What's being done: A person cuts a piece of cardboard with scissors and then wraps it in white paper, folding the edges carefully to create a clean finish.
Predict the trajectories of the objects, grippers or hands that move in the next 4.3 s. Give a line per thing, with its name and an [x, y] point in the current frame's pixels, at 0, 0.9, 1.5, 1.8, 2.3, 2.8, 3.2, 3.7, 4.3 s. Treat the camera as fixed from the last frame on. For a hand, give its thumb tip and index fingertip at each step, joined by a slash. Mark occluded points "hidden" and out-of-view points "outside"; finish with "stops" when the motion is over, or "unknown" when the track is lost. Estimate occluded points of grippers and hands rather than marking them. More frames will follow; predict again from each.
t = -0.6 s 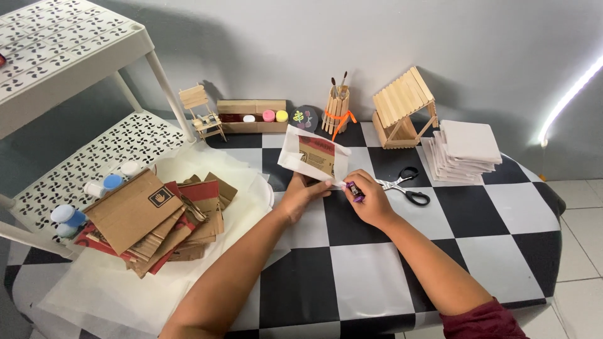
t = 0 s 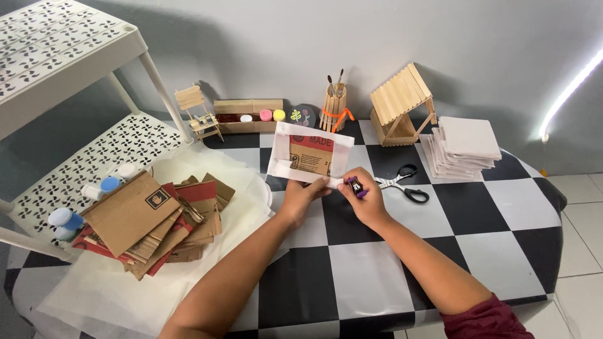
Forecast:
cardboard square wrapped in white paper: [310, 155] [311, 154] [316, 155] [315, 156] [313, 156] [313, 158] [316, 161] [311, 153] [335, 156]
left hand: [331, 176]/[314, 166] [328, 181]/[324, 169] [330, 171]/[324, 170] [331, 172]/[326, 174] [337, 179]/[324, 168] [339, 181]/[324, 165] [338, 187]/[328, 171] [324, 174]/[320, 168] [299, 168]/[316, 157]
right hand: [339, 182]/[344, 184] [335, 188]/[335, 187] [336, 186]/[342, 186] [337, 182]/[350, 186] [337, 179]/[345, 182] [334, 187]/[336, 189] [336, 185]/[338, 190] [332, 192]/[341, 173] [360, 181]/[365, 172]

